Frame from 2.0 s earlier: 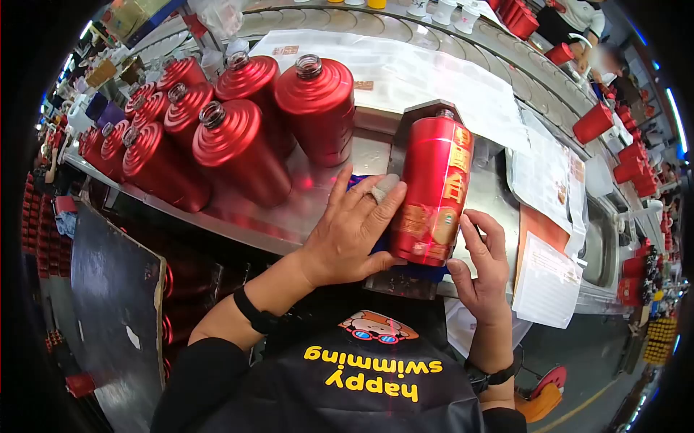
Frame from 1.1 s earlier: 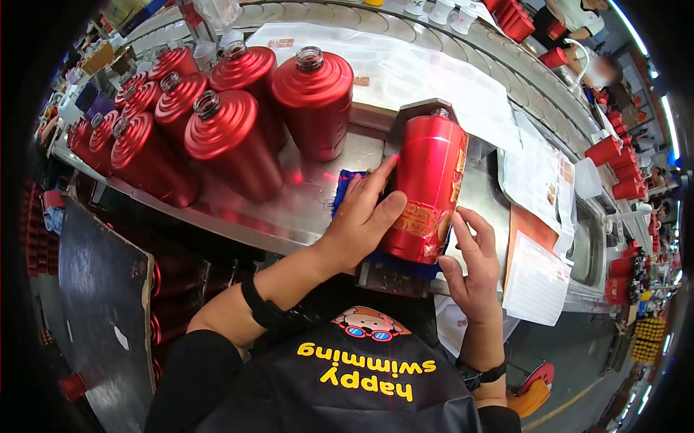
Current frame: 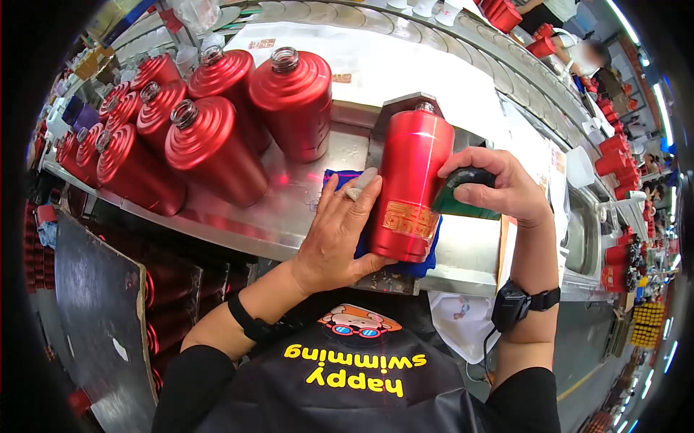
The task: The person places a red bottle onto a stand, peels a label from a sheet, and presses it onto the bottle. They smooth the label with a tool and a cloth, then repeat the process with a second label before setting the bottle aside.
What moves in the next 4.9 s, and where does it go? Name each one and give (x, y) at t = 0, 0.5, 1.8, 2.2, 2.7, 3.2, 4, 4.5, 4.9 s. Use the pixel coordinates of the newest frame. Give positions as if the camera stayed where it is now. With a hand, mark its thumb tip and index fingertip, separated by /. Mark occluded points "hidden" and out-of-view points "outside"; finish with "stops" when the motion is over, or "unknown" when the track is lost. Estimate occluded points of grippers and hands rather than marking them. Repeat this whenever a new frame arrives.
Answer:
red bottle with gold lettering: (412, 182) (412, 179) (423, 185) (423, 184) (420, 184) (428, 185) (423, 185) (418, 183) (417, 183)
green scraper with black grip: (466, 195) (439, 198) (463, 220) stops
gold patterned label band: (411, 220) (411, 220) (420, 222) (422, 221) (442, 226) (433, 226) (425, 223) (418, 220) (417, 220)
left hand: (394, 260)/(378, 178) (390, 247)/(378, 183) (400, 204)/(386, 202) (399, 202)/(386, 198) (417, 223)/(407, 213) (414, 219)/(401, 210) (399, 213)/(383, 207) (392, 208)/(376, 208) (392, 212)/(374, 212)
right hand: (457, 197)/(444, 178) (433, 202)/(418, 177) (440, 252)/(436, 218) (438, 251)/(429, 218) (455, 234)/(447, 201) (436, 219)/(442, 212) (442, 215)/(458, 175) (433, 212)/(455, 171) (426, 217)/(452, 169)

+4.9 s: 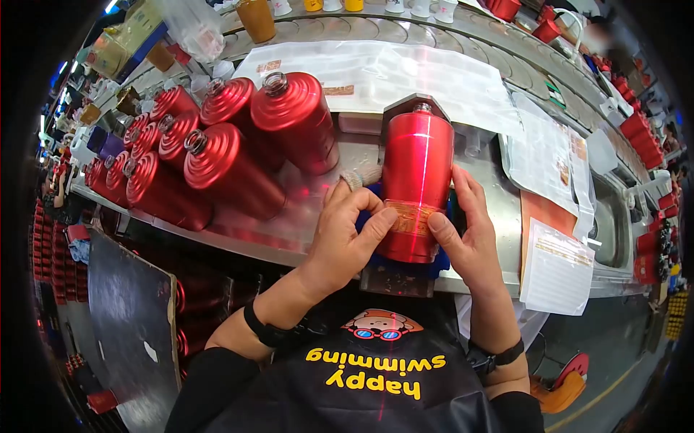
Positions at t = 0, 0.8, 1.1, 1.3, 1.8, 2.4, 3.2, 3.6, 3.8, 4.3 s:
gold patterned label band: (412, 220) (410, 218) (410, 217) (411, 218) (418, 223) (418, 223) (430, 224) stops
left hand: (392, 214)/(377, 215) (392, 215)/(375, 215) (389, 217)/(374, 214) (392, 230)/(384, 205) (397, 263)/(378, 194) (403, 264)/(383, 187) (403, 261)/(377, 186) (404, 260)/(379, 183) (403, 262)/(378, 183) (423, 222)/(384, 146)
right hand: (427, 217)/(453, 166) (421, 224)/(453, 164) (419, 226)/(453, 164) (421, 226)/(453, 164) (446, 220)/(459, 177) (453, 264)/(460, 227) (462, 239)/(462, 231) (464, 228)/(465, 216) (464, 226)/(453, 216) (462, 228)/(463, 228)

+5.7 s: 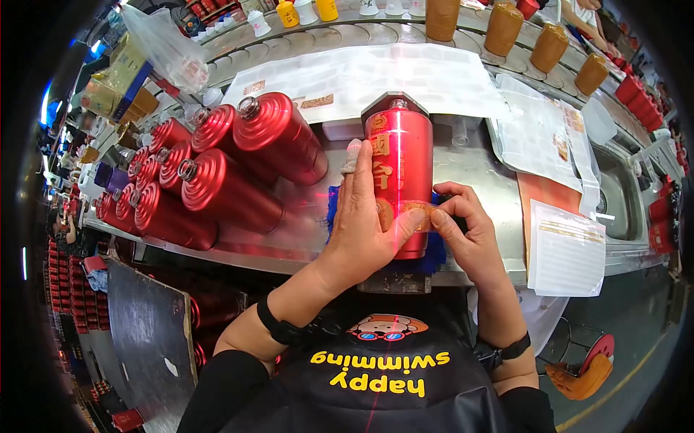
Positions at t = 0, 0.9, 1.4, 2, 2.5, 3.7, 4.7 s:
green scraper with black grip: (457, 219) (457, 219) (466, 248) (443, 242) (443, 242) (462, 259) (449, 260)
left hand: (419, 216)/(362, 144) (390, 261)/(358, 179) (376, 258)/(357, 187) (378, 254)/(363, 202) (371, 245)/(360, 217) (380, 248)/(364, 217) (411, 242)/(410, 218)
right hand: (433, 217)/(436, 219) (450, 214)/(446, 198) (468, 245)/(468, 210) (429, 260)/(406, 243) (440, 258)/(410, 241) (468, 247)/(466, 217) (452, 249)/(445, 231)

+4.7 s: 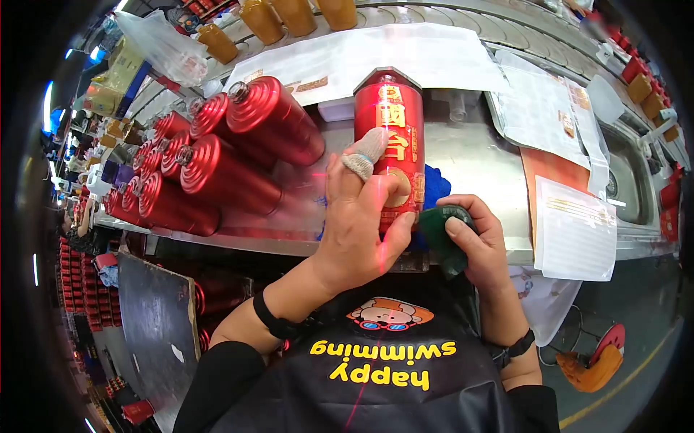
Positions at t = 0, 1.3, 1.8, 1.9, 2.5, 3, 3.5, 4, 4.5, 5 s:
green scraper with black grip: (446, 235) (439, 210) (461, 208) (434, 207) (453, 201) (445, 199) (447, 198) (453, 207) (448, 212) (443, 209)
left hand: (403, 215)/(400, 189) (374, 208)/(353, 161) (397, 241)/(400, 201) (390, 237)/(382, 188) (391, 235)/(356, 167) (392, 240)/(395, 211) (386, 236)/(347, 169) (391, 234)/(406, 201) (381, 187)/(352, 136) (390, 186)/(352, 132)
right hand: (448, 222)/(441, 204) (440, 235)/(416, 204) (452, 211)/(458, 173) (435, 194)/(438, 167) (447, 184)/(450, 171) (442, 184)/(445, 172) (444, 185)/(449, 173) (450, 193)/(453, 180) (440, 196)/(442, 181) (435, 190)/(439, 177)

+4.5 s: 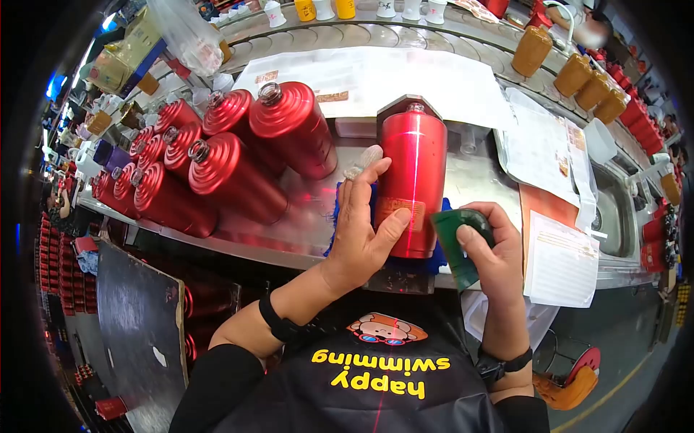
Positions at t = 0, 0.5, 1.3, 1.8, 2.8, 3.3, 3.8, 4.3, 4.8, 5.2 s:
green scraper with black grip: (461, 242) (456, 239) (450, 187) (443, 218) (443, 206) (433, 222) (413, 276) (411, 233) (448, 204) (404, 253)
left hand: (406, 214)/(383, 161) (414, 214)/(384, 158) (399, 255)/(371, 185) (407, 255)/(370, 181) (403, 256)/(365, 180) stops
right hand: (457, 228)/(459, 214) (454, 222)/(456, 210) (442, 215)/(440, 194) (436, 206)/(440, 199) (440, 198)/(446, 182) (435, 209)/(437, 192) (428, 268)/(414, 250) (426, 254)/(420, 233) (428, 238)/(425, 217) (423, 260)/(413, 240)

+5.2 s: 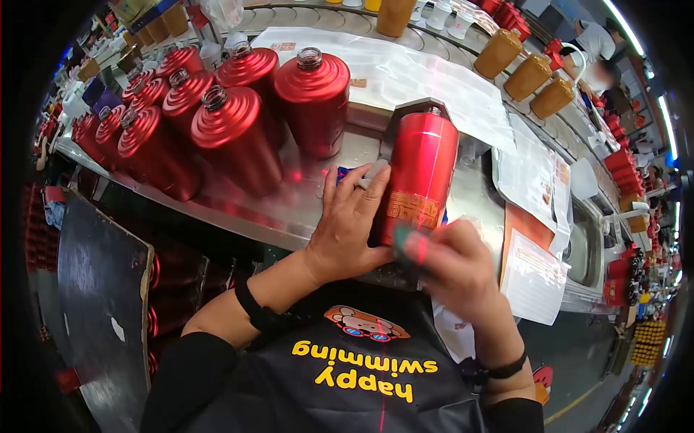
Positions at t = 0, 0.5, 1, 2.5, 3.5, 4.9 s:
red bottle with gold lettering: (419, 180) (418, 180) (419, 180) (424, 180) (426, 185) (451, 197)
green scraper with black grip: (409, 247) (434, 216) (445, 224) (444, 236) (468, 240) hidden
left hand: (404, 252)/(383, 166) (406, 253)/(385, 168) (410, 253)/(384, 166) (412, 257)/(409, 185) (402, 262)/(393, 193) (428, 232)/(433, 181)
right hand: (425, 256)/(425, 235) (443, 237)/(442, 213) (444, 246)/(452, 220) (453, 226)/(461, 209) (467, 237)/(478, 220) (533, 273)/(533, 259)

